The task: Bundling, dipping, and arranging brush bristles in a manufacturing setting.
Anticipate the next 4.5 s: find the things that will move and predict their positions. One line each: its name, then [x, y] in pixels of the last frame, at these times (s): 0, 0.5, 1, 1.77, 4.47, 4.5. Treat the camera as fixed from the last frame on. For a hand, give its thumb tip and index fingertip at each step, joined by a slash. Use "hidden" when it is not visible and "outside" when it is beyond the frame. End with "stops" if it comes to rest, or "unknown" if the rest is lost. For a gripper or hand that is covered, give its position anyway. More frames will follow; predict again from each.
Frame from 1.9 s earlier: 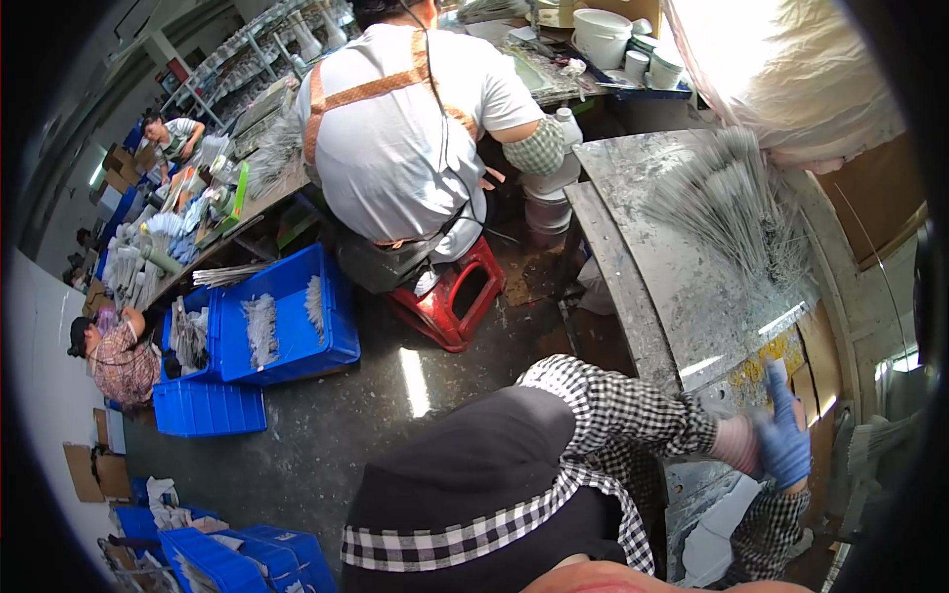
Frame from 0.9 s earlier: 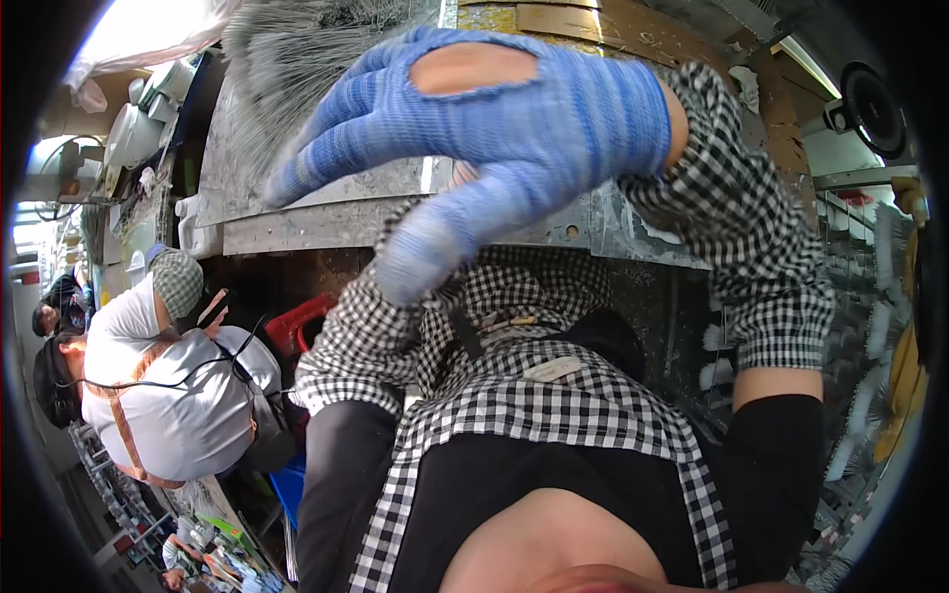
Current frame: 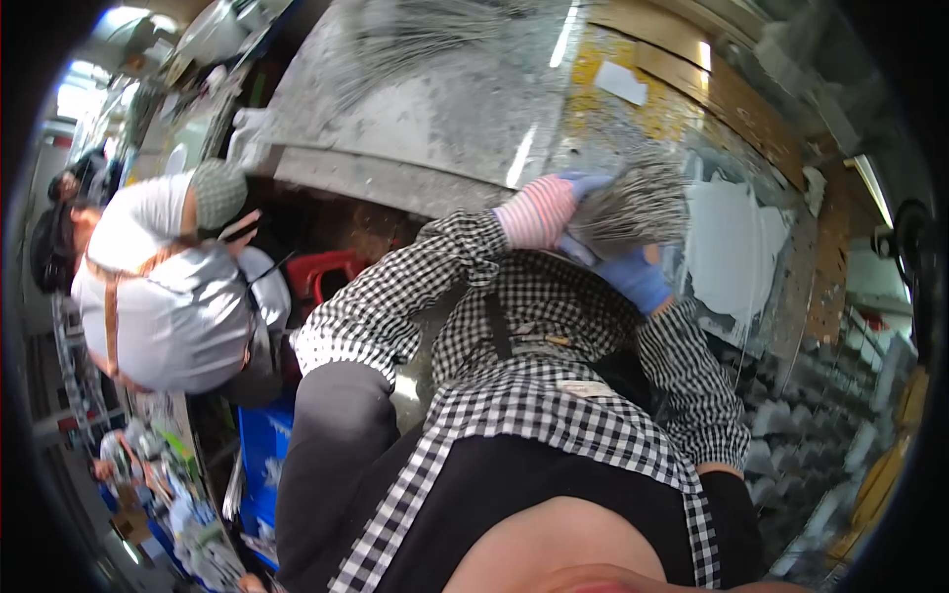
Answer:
bundle of grey bristles: [630, 211] [672, 302] [593, 264] [599, 253] hidden hidden
left hand: [592, 264]/[620, 184] [613, 353]/[630, 280] [614, 319]/[609, 279] [603, 358]/[610, 321] [704, 216]/[724, 211] [698, 215]/[716, 209]
right hand: [574, 249]/[580, 210] [481, 266]/[473, 222] [534, 300]/[527, 258] [580, 341]/[579, 316] [600, 211]/[614, 185] [594, 208]/[609, 183]

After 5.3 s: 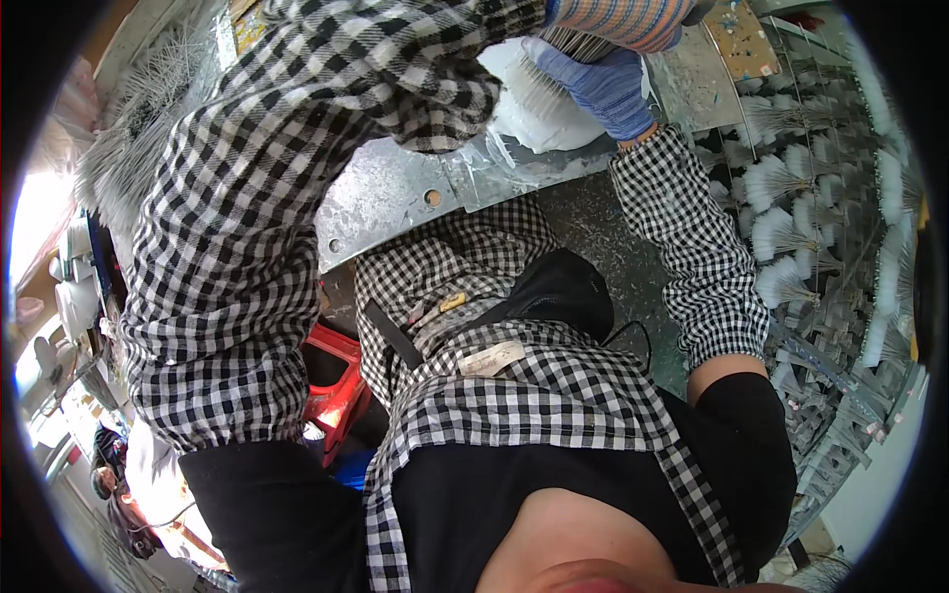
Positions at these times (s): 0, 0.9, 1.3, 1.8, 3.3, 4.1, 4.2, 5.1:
bundle of grey bristles: [555, 71] [551, 70] [550, 81] hidden [175, 96] [308, 184] [297, 182] [296, 192]
yellow rubber band: hidden hidden hidden hidden hidden [351, 12] [361, 25] [178, 151]
left hand: [632, 9]/[628, 5] [661, 21]/[667, 7] [667, 23]/[664, 9] [656, 31]/[659, 10] [234, 71]/[229, 68] [348, 174]/[336, 134] [342, 166]/[323, 129] [395, 190]/[388, 106]
right hand: [537, 58]/[551, 18] [530, 47]/outside [530, 57]/[530, 18] [514, 75]/[550, 16] [290, 4]/[291, 11] [290, 56]/outside [305, 14]/[330, 19] [230, 304]/[61, 291]

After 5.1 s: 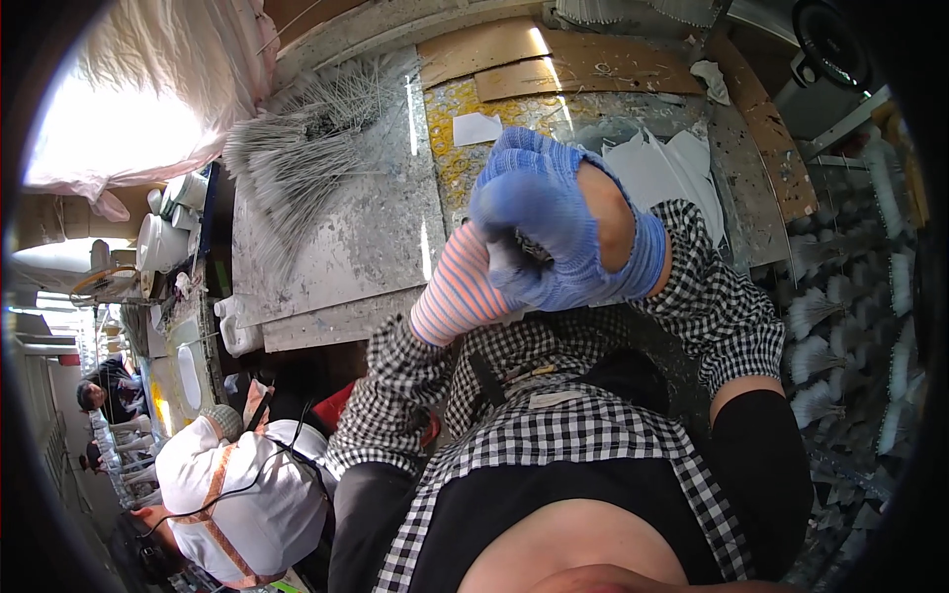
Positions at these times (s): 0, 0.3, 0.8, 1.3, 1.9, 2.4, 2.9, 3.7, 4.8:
bundle of grey bristles: [526, 245] [477, 243] [504, 239] [484, 235] [397, 288] [387, 369] [387, 369] [501, 186] [676, 194]
yellow rubber band: [440, 191] [393, 207] hidden hidden hidden hidden hidden hidden [695, 198]
left hand: [551, 266]/[559, 221] [501, 237]/[510, 197] [498, 243]/[522, 231] [473, 242]/[492, 230] [372, 300]/[386, 270] [365, 388]/[379, 359] [359, 380]/[366, 348] [531, 160]/[513, 146] [656, 193]/[673, 165]
right hand: [503, 270]/[457, 214] [561, 384]/[557, 394] [648, 535]/[636, 413] [629, 473]/[651, 449] [587, 360]/[616, 370] [545, 357]/[532, 360] [540, 349]/[532, 353] [553, 241]/[556, 219] [634, 213]/[640, 194]

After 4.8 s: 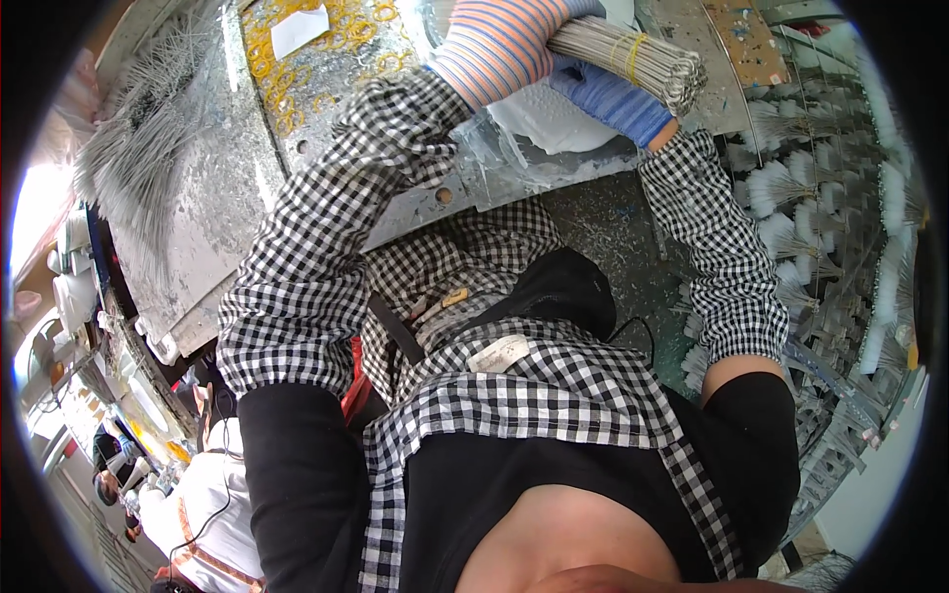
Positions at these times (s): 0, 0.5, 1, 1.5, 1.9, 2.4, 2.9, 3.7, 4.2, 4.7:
bundle of grey bristles: [601, 52] [392, 97] [135, 125] [76, 164] [77, 173] hidden hidden hidden hidden hidden
yellow rubber band: [635, 56] [268, 78] [101, 107] [58, 142] [42, 208] hidden hidden hidden hidden hidden
left hand: [568, 52]/[590, 12] [369, 55]/[415, 45] [119, 114]/[126, 98] [73, 130]/[65, 141] [54, 160]/[54, 164] unknown
right hand: [541, 81]/[546, 57] [630, 3]/outside unknown

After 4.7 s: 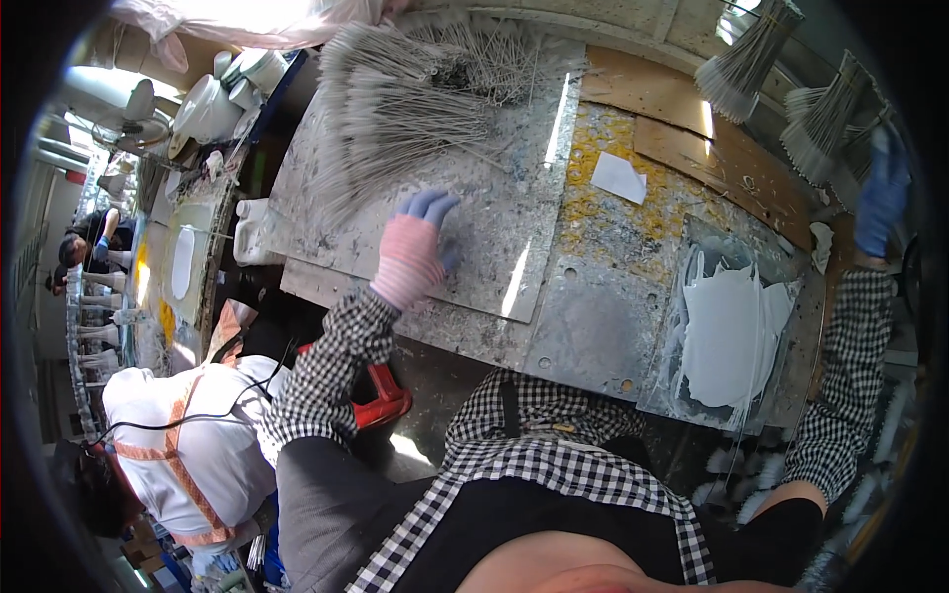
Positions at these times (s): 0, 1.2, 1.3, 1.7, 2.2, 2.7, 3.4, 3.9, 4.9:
bundle of grey bristles: hidden [373, 205] [373, 207] [377, 214] [374, 194] [369, 269] [373, 301] [366, 291] [506, 226]
left hand: [444, 244]/[452, 195] [367, 199]/[377, 174] [358, 200]/[370, 163] [361, 220]/[374, 179] [363, 199]/[366, 157] [369, 277]/[381, 238] [387, 301]/[389, 272] [384, 285]/[388, 271] [539, 248]/[528, 233]

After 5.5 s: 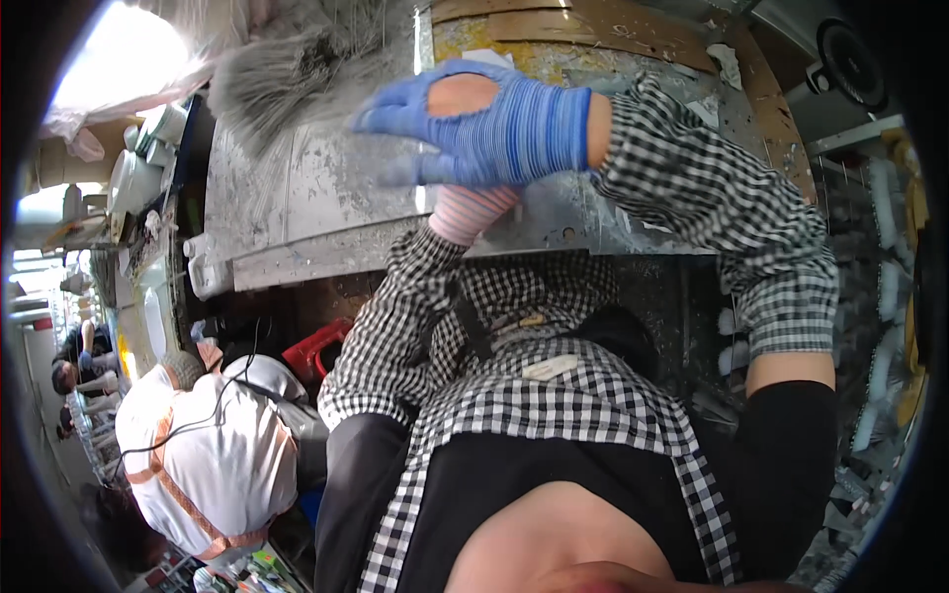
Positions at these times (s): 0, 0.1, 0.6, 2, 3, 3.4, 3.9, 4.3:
bundle of grey bristles: [379, 193] [378, 203] [374, 250] [315, 312] [348, 290] [267, 307] [401, 193] [429, 141]
left hand: [526, 184]/[506, 130] [521, 186]/[503, 134] [301, 226]/[316, 211] [251, 323]/[256, 309] [274, 295]/[286, 279] [224, 304]/[223, 300] [438, 187]/[442, 170] [455, 147]/[442, 121]
right hand: [416, 211]/[370, 167] [367, 233]/[296, 149] [501, 141]/[497, 117] [507, 164]/[506, 154] [430, 248]/[429, 235] [513, 141]/[506, 143] [515, 154]/[516, 144] [511, 120]/[509, 84]

